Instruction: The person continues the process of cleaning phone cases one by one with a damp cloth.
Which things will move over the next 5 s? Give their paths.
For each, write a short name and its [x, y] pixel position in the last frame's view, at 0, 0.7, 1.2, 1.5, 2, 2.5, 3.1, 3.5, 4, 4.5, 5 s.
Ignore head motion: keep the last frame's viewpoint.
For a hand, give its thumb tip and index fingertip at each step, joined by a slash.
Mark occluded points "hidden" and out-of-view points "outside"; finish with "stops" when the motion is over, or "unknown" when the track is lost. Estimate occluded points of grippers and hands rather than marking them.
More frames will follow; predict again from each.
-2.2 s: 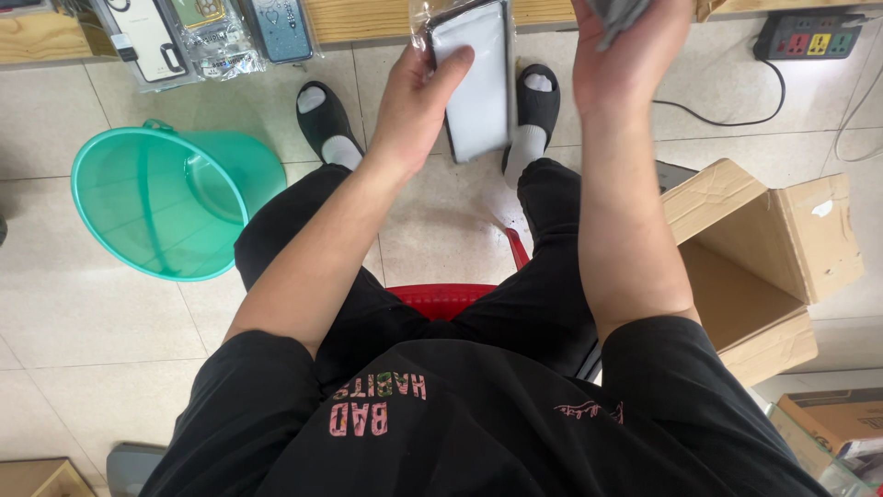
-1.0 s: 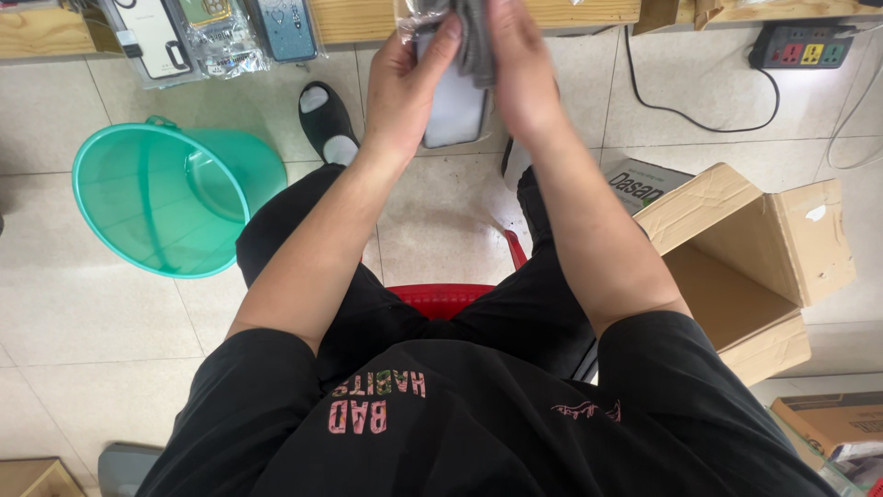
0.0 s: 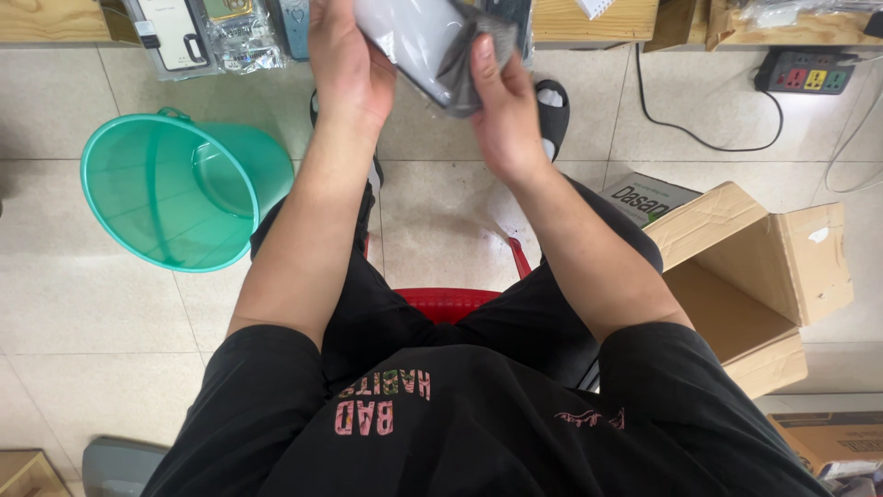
black phone case in clear bag: [421, 41] [522, 47] [529, 133] [535, 108] [432, 47] [510, 94] [488, 86] [412, 38] outside [520, 91] [485, 30]
gray cleaning cloth: [483, 48] [594, 24] [560, 44] [508, 55] [413, 74] [530, 37] [509, 36] [445, 60] [451, 70] [534, 20] [592, 28]
left hand: outside [449, 84]/[455, 44] [526, 142]/[572, 122] [532, 145]/[567, 94] outside [509, 79]/[504, 37] [483, 33]/[486, 25] outside outside [531, 110]/[521, 35] [469, 42]/[471, 5]
right hand: [492, 46]/[468, 30] outside/[649, 30] [562, 3]/[571, 23] unknown

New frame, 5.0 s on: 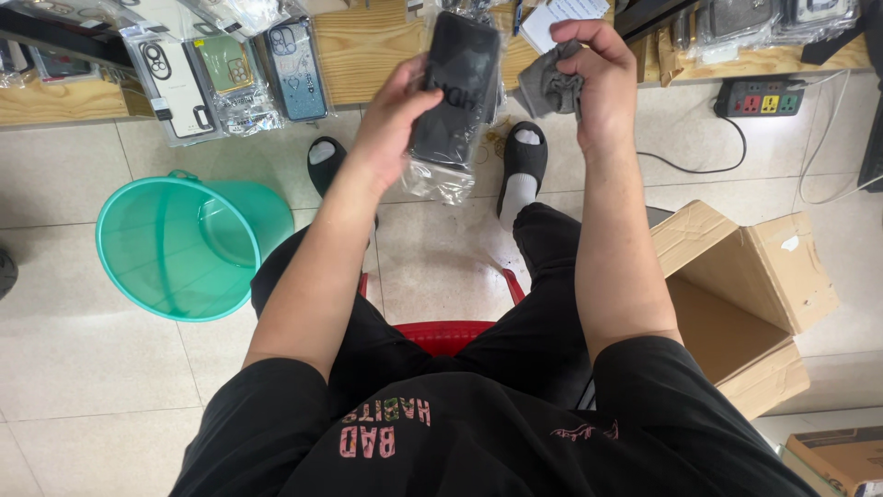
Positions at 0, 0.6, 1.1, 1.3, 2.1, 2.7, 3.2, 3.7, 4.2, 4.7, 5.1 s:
black phone case in clear bag: [453, 94] [435, 137] [472, 86] [507, 405] stops
blue patterned phone case in clear bag: [297, 72] [297, 72] [297, 72] [297, 72] [294, 60] [346, 84] [417, 273] [422, 440] outside outside outside
gray cleaning cloth: [549, 83] [508, 160] [481, 147] [456, 168] [426, 225] [427, 217] [460, 211] [477, 299] [487, 358] [493, 412] [426, 453]
left hand: [445, 102]/[445, 71] [392, 80]/[377, 64] [379, 68]/[375, 62] [323, 50]/[329, 53] [335, 92]/[273, 70] [370, 105]/[351, 92] [436, 222]/[422, 205] [422, 318]/[420, 299] [411, 355]/[408, 333] [398, 415]/[436, 375] [355, 453]/[423, 429]
right hand: [568, 73]/[559, 44] [479, 138]/[489, 142] [502, 116]/[498, 124] [472, 137]/[480, 154] [410, 223]/[413, 192] [413, 206]/[414, 181] [526, 199]/[461, 182] [512, 309]/[480, 285] [539, 373]/[490, 338] [498, 446]/[475, 374] [429, 477]/[402, 444]

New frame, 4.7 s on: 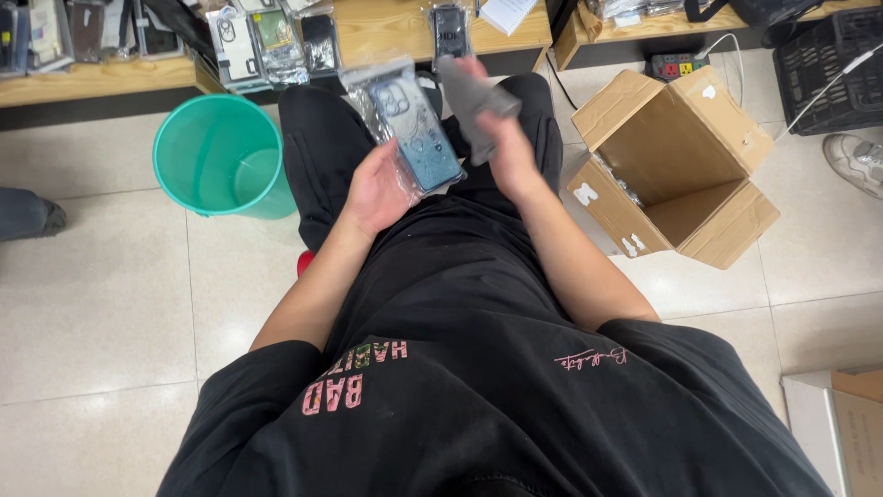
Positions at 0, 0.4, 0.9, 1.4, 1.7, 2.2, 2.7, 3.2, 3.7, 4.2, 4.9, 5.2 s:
blue patterned phone case in clear bag: [414, 134] [407, 102] [424, 78] [475, 150] [466, 154] [483, 169] [468, 175] [448, 161] [497, 200] [475, 212] [467, 199] [458, 189]
gray cleaning cloth: [476, 105] [420, 148] [441, 97] [509, 88] [497, 99] [508, 98] [479, 123] [493, 148] [561, 130] [509, 115] [486, 116] [505, 129]
left hand: [398, 147]/[432, 132] [364, 110]/[420, 101] [412, 107]/[453, 80] [464, 158]/[471, 139] [442, 138]/[462, 130] [472, 152]/[475, 140] [486, 162]/[486, 160] [415, 111]/[423, 112] [411, 188]/[405, 186] [494, 195]/[481, 173] [485, 160]/[471, 162] [474, 147]/[466, 152]
right hand: [480, 130]/[463, 74] [420, 192]/[401, 134] [425, 130]/[442, 66] [509, 63]/[484, 72] [482, 95]/[475, 96] [488, 107]/[483, 98] [465, 134]/[479, 82] [470, 175]/[486, 132] [552, 136]/[542, 123] [511, 111]/[500, 106] [516, 134]/[500, 79] [492, 147]/[499, 134]

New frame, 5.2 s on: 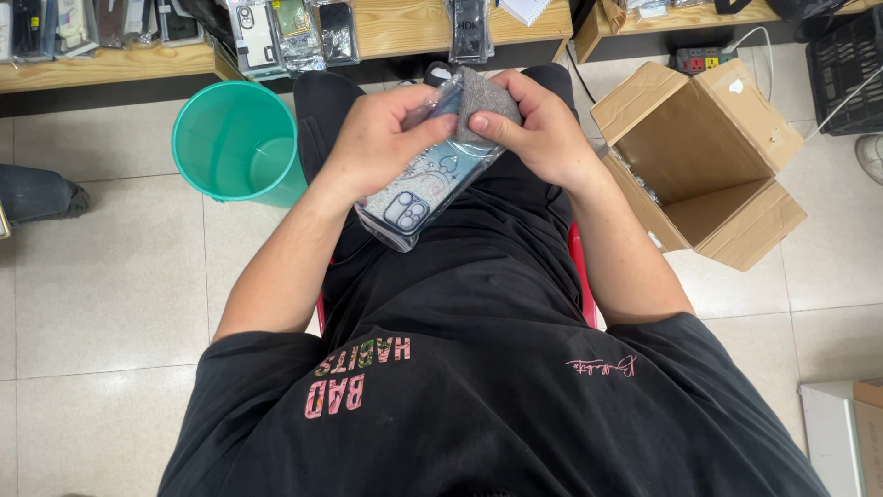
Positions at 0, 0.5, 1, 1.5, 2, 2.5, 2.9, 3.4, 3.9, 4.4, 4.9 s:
blue patterned phone case in clear bag: [435, 166] [396, 108] [414, 117] [403, 79] [398, 84] [395, 92] [416, 133] [395, 119] [433, 122] [415, 128] [372, 97]
gray cleaning cloth: [487, 105] [540, 64] [451, 92] [435, 139] [401, 148] [388, 137] [412, 83] [388, 109] [491, 65] [435, 85] [453, 133]
left hand: [457, 127]/[449, 133] [377, 71]/[375, 63] [421, 62]/[406, 49] [386, 63]/[325, 33] [366, 90]/[432, 62] [337, 86]/[405, 75] [361, 94]/[445, 76] [336, 88]/[412, 54] [422, 134]/[423, 86] [404, 67]/[415, 56] [303, 43]/[313, 30]
right hand: [476, 125]/[482, 111] [591, 67]/[545, 48] [452, 104]/[448, 114] [433, 145]/[447, 148] [390, 171]/[417, 95] [375, 197]/[362, 123] [404, 78]/[405, 28] [369, 133]/[351, 79] [502, 36]/[467, 52] [437, 97]/[440, 66] [471, 120]/[452, 110]

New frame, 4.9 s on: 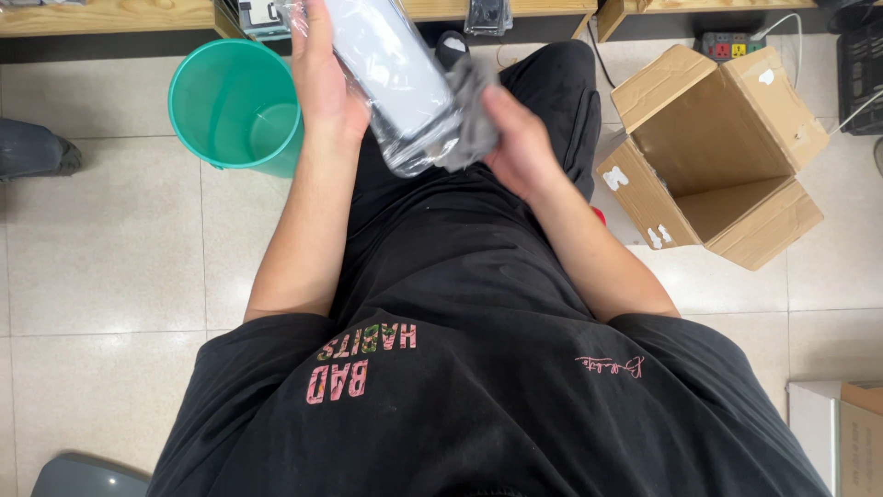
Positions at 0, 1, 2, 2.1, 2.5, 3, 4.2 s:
blue patterned phone case in clear bag: [386, 69] [428, 136] [391, 111] [378, 100] [367, 103] [371, 108] [392, 110]
gray cleaning cloth: [469, 113] [529, 61] [476, 60] [474, 65] [458, 77] [470, 67] [489, 67]
left hand: [315, 5]/outside [519, 86]/[514, 43] [445, 27]/[415, 47] [438, 29]/[408, 48] [426, 38]/[394, 57] [432, 41]/[397, 61] [450, 50]/[418, 64]
right hand: [489, 100]/[469, 88] [592, 26]/[506, 19] [447, 147]/[490, 45] [457, 131]/[488, 50] [481, 130]/[478, 67] [490, 90]/[488, 48] [512, 86]/[512, 67]

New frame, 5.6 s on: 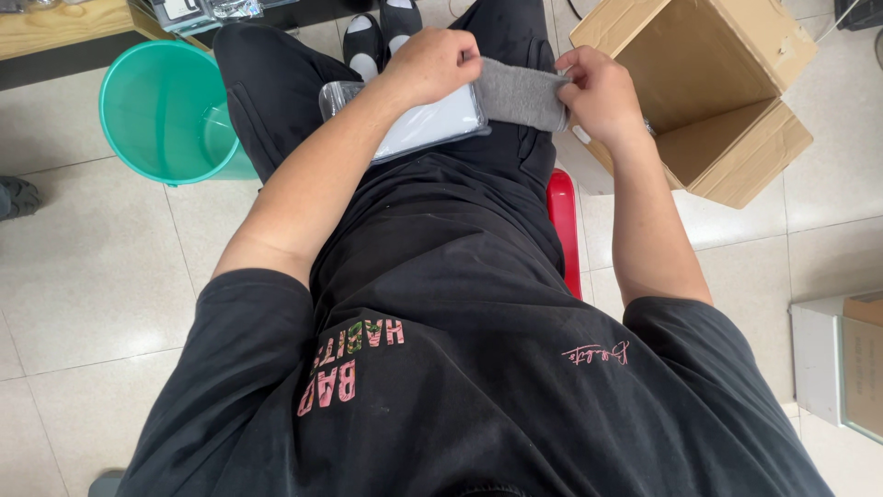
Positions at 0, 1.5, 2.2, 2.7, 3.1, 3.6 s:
blue patterned phone case in clear bag: [411, 117] [377, 92] [378, 97] [381, 113] [399, 128] [388, 134]
gray cleaning cloth: [523, 95] [405, 24] [356, 116] [325, 43] [351, 32] [384, 19]
left hand: [482, 70]/[475, 83] [341, 50]/[392, 35] [297, 57]/[386, 39] [328, 60]/[403, 28] [409, 128]/[400, 61] [404, 100]/[412, 65]
right hand: [570, 100]/[560, 74] [400, 38]/outside [370, 196]/[330, 112] [341, 65]/[316, 17] unknown

